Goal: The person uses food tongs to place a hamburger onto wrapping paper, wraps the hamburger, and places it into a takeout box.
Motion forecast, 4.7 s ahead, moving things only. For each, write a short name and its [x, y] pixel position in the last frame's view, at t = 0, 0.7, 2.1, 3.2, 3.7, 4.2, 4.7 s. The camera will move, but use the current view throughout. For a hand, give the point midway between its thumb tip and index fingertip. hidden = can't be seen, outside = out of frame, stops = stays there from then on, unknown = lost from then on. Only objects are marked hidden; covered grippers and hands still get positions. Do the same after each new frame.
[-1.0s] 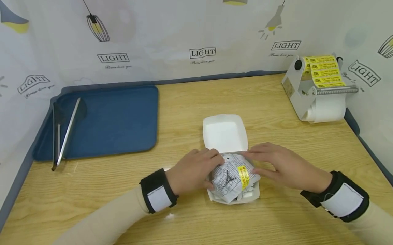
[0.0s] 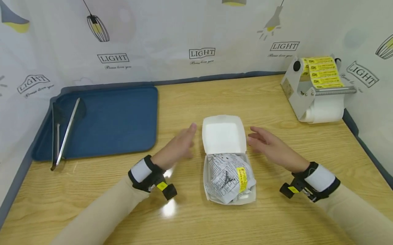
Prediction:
white and red takeout box: [227, 155] [223, 148] [226, 164] [223, 165] [224, 163] [222, 162] [221, 161]
left hand: [197, 126] [195, 122] [213, 166] [214, 172] [212, 164] [211, 160] [212, 158]
right hand: [246, 133] [241, 127] [240, 166] [238, 172] [233, 163] [225, 159] [224, 155]

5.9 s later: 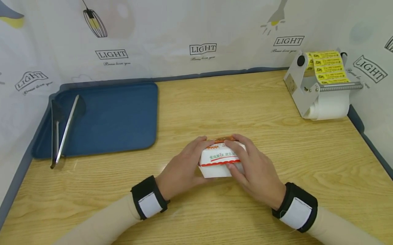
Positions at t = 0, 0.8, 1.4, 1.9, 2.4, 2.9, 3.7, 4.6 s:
white and red takeout box: [221, 158] [220, 155] [218, 152] [220, 152] [222, 153] [219, 149] [219, 147] [217, 146]
left hand: [214, 159] [212, 155] [211, 153] [211, 152] [212, 152] [208, 148] [208, 147] [204, 146]
right hand: [225, 150] [223, 152] [224, 150] [227, 148] [225, 150] [226, 143] [224, 144] [231, 135]

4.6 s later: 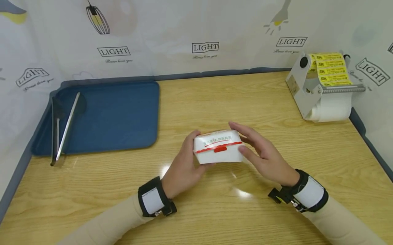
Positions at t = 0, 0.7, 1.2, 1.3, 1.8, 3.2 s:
right hand: [233, 135] [229, 140] [226, 144] stops

